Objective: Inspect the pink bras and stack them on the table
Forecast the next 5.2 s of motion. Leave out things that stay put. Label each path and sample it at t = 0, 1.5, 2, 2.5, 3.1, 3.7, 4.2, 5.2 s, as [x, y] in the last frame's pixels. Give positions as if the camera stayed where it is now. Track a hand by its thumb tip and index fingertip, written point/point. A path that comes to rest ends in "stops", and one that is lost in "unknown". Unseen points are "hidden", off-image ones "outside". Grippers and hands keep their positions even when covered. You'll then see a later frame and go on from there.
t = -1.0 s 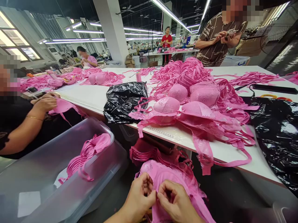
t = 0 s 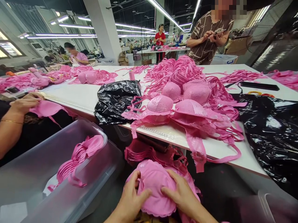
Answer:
pink lace bra: [164, 186] [154, 144] [169, 108] [177, 101] stops
pink lace bra: hidden hidden hidden [156, 173] [161, 168] [160, 182] [159, 178] [159, 181]
left hand: [149, 184]/[145, 184] [110, 122]/[113, 105] unknown

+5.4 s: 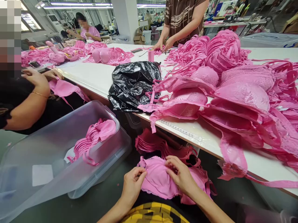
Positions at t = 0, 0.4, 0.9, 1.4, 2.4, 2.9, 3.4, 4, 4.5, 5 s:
pink lace bra: [171, 180] [174, 182] [174, 183] [175, 183] [179, 181] [177, 181] [177, 178] [178, 179] [176, 177] [169, 176]
left hand: [146, 172]/[147, 175] [151, 174]/[147, 177] [156, 183]/[154, 182] [157, 184]/[156, 178] [157, 182]/[154, 182] [157, 179]/[156, 174] [158, 176]/[156, 174] [155, 178]/[156, 173] [151, 175]/[146, 183] [148, 169]/[146, 168]
right hand: [169, 170]/[165, 169] [167, 174]/[164, 177] [167, 177]/[164, 178] [171, 179]/[165, 172] [159, 187]/[159, 193] [174, 188]/[174, 196] [177, 178]/[172, 179] [171, 178]/[169, 179] [171, 174]/[175, 186] [207, 184]/[205, 179]

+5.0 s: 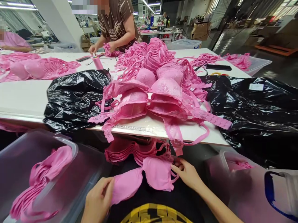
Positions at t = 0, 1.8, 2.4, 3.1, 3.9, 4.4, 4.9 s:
pink lace bra: [142, 177] [146, 186] [145, 187] [144, 186] [144, 181] [143, 184] [117, 14]
left hand: [118, 183]/[118, 183] [150, 182]/[145, 173] [155, 185]/[152, 171] [143, 177]/[144, 175] [127, 194]/[131, 183] [118, 204]/[126, 189] unknown
right hand: [172, 165]/[172, 161] [159, 178]/[156, 174] [157, 180]/[154, 186] [166, 196]/[162, 205] [168, 184]/[167, 183] unknown

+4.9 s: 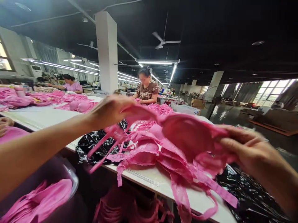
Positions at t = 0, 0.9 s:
pink lace bra: [165, 127] [160, 144]
left hand: [137, 110]/[133, 108] [136, 145]/[139, 142]
right hand: [211, 138]/[204, 131] [173, 153]/[172, 140]

